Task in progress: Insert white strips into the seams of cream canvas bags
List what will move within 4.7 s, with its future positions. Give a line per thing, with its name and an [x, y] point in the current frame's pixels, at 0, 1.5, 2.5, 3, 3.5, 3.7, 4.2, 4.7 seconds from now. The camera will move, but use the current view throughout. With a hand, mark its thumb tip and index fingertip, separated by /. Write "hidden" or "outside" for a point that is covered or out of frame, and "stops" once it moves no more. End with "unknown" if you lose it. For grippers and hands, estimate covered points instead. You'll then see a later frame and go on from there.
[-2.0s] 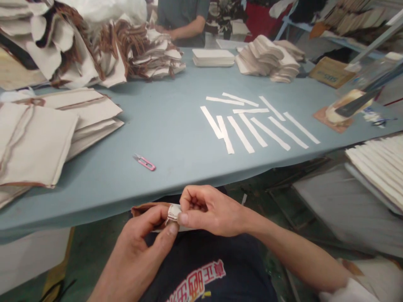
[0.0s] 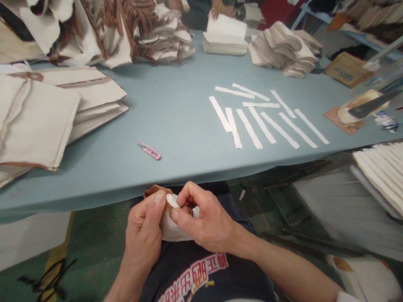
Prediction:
cream canvas bag with brown lining: [170, 218] [193, 205] hidden hidden hidden [182, 213] [180, 223] [186, 230]
white strip: [220, 113] [220, 113] [217, 116] [197, 111] [209, 145] [215, 164] [247, 201] [227, 202]
left hand: [163, 193]/[169, 214] [180, 190]/[180, 196] unknown
right hand: [167, 215]/[182, 213] [184, 184]/[191, 181] [207, 100]/[212, 97] [195, 108]/[195, 113] [201, 158]/[200, 173] [204, 179]/[203, 195] [209, 186]/[208, 182] [198, 186]/[187, 193]

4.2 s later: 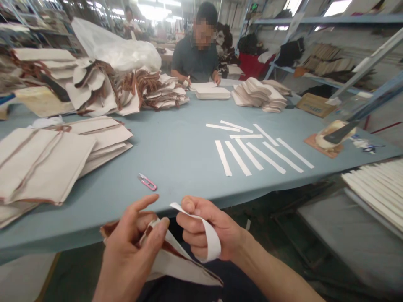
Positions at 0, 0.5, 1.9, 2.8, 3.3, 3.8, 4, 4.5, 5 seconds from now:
cream canvas bag with brown lining: [169, 256] [171, 261] [173, 254] [154, 256] [165, 236] [168, 241] stops
white strip: hidden hidden [191, 201] [166, 228] [165, 218] [170, 223] [172, 220] [183, 217] [183, 219]
left hand: [165, 217]/[154, 203] [180, 219]/[174, 216] unknown
right hand: [186, 215]/[191, 212] [180, 216]/[176, 224] [170, 210]/[170, 215] [171, 245]/[176, 252] [170, 217]/[173, 225] [171, 220]/[175, 229] [170, 219]/[172, 228] [171, 218]/[174, 224] [170, 215]/[172, 222]

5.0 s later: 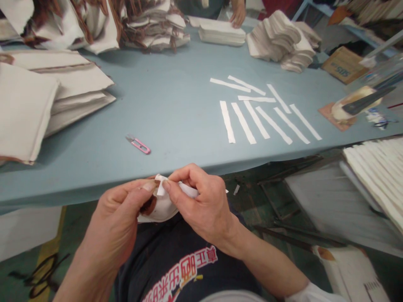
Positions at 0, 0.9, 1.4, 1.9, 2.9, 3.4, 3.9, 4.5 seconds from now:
cream canvas bag with brown lining: [159, 206] [152, 196] [164, 214] [177, 226] [183, 228] [189, 230] [188, 223] [188, 223]
white strip: [186, 190] [187, 188] [189, 216] [205, 238] [197, 241] [195, 245] [198, 248] [200, 246]
right hand: [163, 180]/[167, 187] [166, 181]/[176, 184] [152, 182]/[173, 196] [152, 227]/[173, 198] [173, 201]/[185, 202] [170, 206]/[182, 207] [187, 211]/[187, 215] [176, 213]/[189, 211]

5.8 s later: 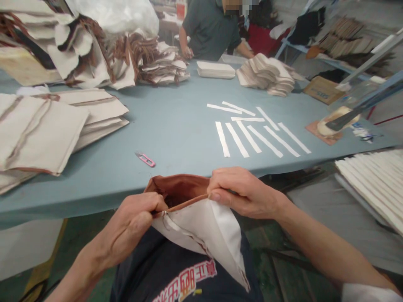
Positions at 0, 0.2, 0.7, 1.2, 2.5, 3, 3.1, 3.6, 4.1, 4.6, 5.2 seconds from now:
cream canvas bag with brown lining: [195, 222] [197, 214] [183, 224] [182, 223] [171, 230] [174, 227] [173, 226] [173, 227] [167, 229] [167, 227] [172, 225]
white strip: [228, 231] [228, 211] hidden hidden hidden hidden hidden hidden hidden hidden hidden
left hand: [159, 213]/[156, 231] [177, 215]/[172, 230] [173, 205]/[173, 220] [166, 193]/[170, 205] [167, 204]/[156, 221] [172, 206]/[161, 215] [172, 207]/[160, 214] [161, 207]/[158, 219] [165, 207]/[156, 216] [162, 204]/[157, 215] [147, 201]/[145, 217]
right hand: [207, 197]/[214, 206] [208, 179]/[209, 189] [174, 211]/[184, 210] [166, 197]/[179, 190] [168, 207]/[171, 203] [172, 204]/[172, 202] [172, 203]/[171, 201] [169, 199]/[167, 204] [163, 201]/[166, 205] [164, 200]/[165, 205] [161, 206]/[165, 204]

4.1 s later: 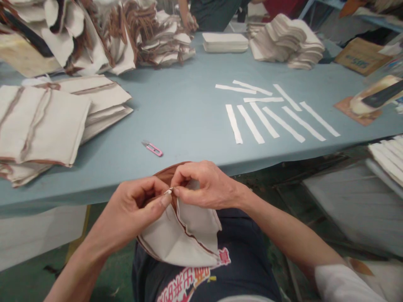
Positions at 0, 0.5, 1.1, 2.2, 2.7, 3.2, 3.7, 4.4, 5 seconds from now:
cream canvas bag with brown lining: [179, 220] [179, 218] [185, 216] [192, 213] [192, 212] [187, 217] [183, 223] [185, 215] [188, 222]
left hand: [176, 197]/[167, 206] [173, 195]/[168, 205] [156, 192]/[155, 208] unknown
right hand: [174, 192]/[176, 195] [174, 191]/[175, 195] [171, 197]/[175, 194] [175, 202]/[183, 200] [176, 196]/[179, 196] [181, 194]/[181, 202] [181, 198]/[180, 202] [189, 202]/[199, 211] [227, 165]/[233, 178]

